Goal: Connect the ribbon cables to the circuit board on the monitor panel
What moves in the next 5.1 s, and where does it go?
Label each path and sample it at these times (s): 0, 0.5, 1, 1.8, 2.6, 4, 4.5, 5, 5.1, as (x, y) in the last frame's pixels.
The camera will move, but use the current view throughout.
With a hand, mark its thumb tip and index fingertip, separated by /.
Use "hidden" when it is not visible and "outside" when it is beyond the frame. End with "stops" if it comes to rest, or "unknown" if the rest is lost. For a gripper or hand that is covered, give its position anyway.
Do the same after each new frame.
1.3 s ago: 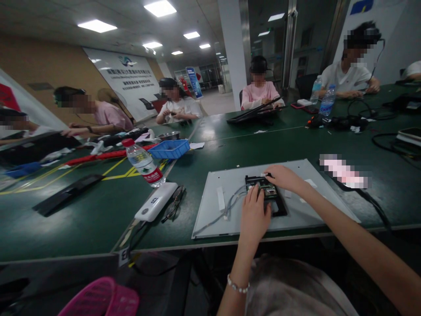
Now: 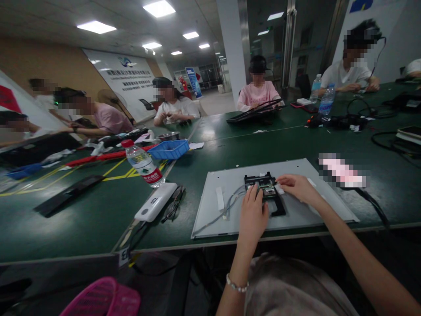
long white tape strip: (220, 198) (220, 198) (220, 198) (220, 197) (232, 198) (234, 199) (232, 194) (223, 196) (222, 196)
left hand: (264, 204)/(265, 191) (265, 204)/(264, 190) (265, 204)/(265, 189) (217, 195)/(219, 186) (229, 192)/(228, 183) (241, 209)/(239, 196) (231, 206)/(234, 203) (224, 205)/(228, 202) (225, 205)/(228, 202)
right hand: (281, 187)/(276, 183) (279, 189)/(275, 185) (279, 189)/(274, 184) (283, 188)/(277, 187) (284, 187)/(276, 187) (282, 192)/(277, 187) (284, 192)/(278, 189) (288, 189)/(283, 189) (288, 189)/(283, 188)

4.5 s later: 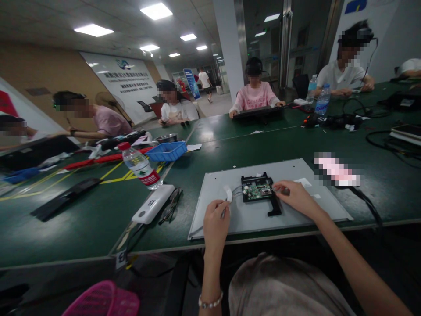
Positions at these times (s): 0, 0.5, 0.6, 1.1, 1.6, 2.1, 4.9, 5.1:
long white tape strip: (228, 195) (220, 197) stops
short white tape piece: (275, 189) (282, 191) (282, 191) (280, 192) (282, 193) (284, 197) (281, 185) (281, 185)
right hand: (280, 193)/(273, 189) (284, 189)/(279, 189) (283, 189)/(279, 188) (286, 188)/(281, 187) (286, 187)/(280, 187) (285, 187)/(278, 187) (259, 175)/(256, 177) (258, 173)/(254, 175)

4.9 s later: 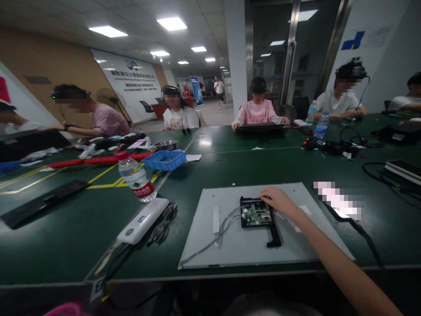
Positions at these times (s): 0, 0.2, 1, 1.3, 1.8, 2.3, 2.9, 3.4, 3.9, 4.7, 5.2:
long white tape strip: (216, 220) (216, 220) (216, 220) (216, 220) (216, 220) (216, 220) (216, 220) (216, 220) (216, 220) (219, 218) (231, 222)
short white tape piece: (297, 228) (297, 228) (297, 228) (297, 228) (297, 228) (286, 221) (281, 221) (279, 218) (282, 218) (280, 218) (279, 221)
right hand: (262, 198)/(259, 200) (261, 197)/(257, 198) (254, 196)/(251, 197) (253, 200)/(250, 200) (281, 200)/(277, 197) (287, 215)/(282, 212) (280, 217)/(278, 216) (277, 216)/(275, 212) (285, 213)/(279, 207) (286, 215)/(280, 212) (256, 234)/(248, 230)

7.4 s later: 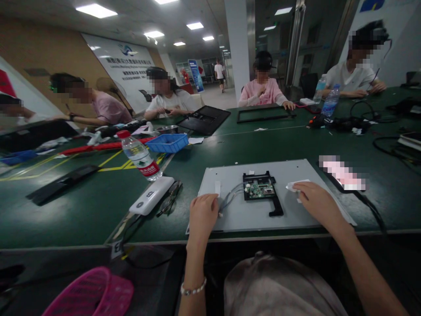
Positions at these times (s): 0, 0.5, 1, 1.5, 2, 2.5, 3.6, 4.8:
small white tape piece: (251, 173) (252, 172) (252, 171) (251, 169) (258, 165) (256, 168) (256, 174) (256, 174)
left hand: (214, 201)/(220, 197) (258, 198)/(257, 185) (261, 203)/(260, 188) stops
right hand: (302, 193)/(291, 188) (255, 174)/(251, 173) (255, 171)/(253, 171) (254, 174)/(250, 171) (261, 166)/(258, 164) (258, 168)/(258, 168) (269, 174)/(266, 172) (284, 191)/(281, 190)

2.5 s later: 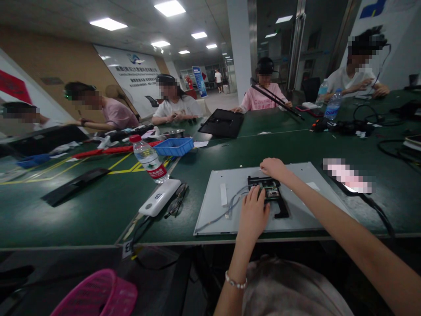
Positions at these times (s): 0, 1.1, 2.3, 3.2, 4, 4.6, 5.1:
short white tape piece: hidden hidden (290, 192) (281, 190) (281, 189) (283, 190) hidden
left hand: (267, 205)/(266, 190) (267, 205)/(266, 190) (267, 204)/(266, 190) (268, 205)/(267, 190) (265, 203)/(266, 189) (222, 187)/(223, 177) (224, 180)/(226, 182)
right hand: (263, 170)/(263, 170) (274, 175)/(271, 174) (289, 192)/(286, 191) (281, 189)/(279, 188) (284, 188)/(279, 187) (287, 191)/(281, 191) (272, 201)/(265, 201)

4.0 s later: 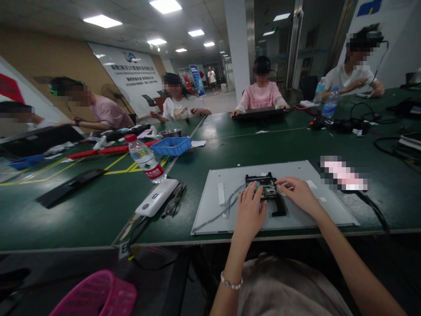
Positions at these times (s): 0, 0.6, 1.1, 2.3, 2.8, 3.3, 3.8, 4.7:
long white tape strip: (221, 194) (221, 194) (223, 191) (234, 198) (232, 195) (232, 193) (224, 191) (224, 193)
left hand: (262, 202)/(263, 188) (219, 187)/(220, 177) (221, 180)/(223, 181) (232, 201)/(235, 191) (231, 201)/(232, 187) (231, 205)/(238, 198) (221, 200)/(227, 196) (270, 207)/(270, 192)
right hand: (281, 187)/(276, 186) (284, 190)/(278, 189) (269, 200)/(262, 200) (235, 240)/(228, 219) (258, 215)/(248, 206) (287, 192)/(281, 188) (285, 195)/(280, 189) (293, 189)/(290, 185)

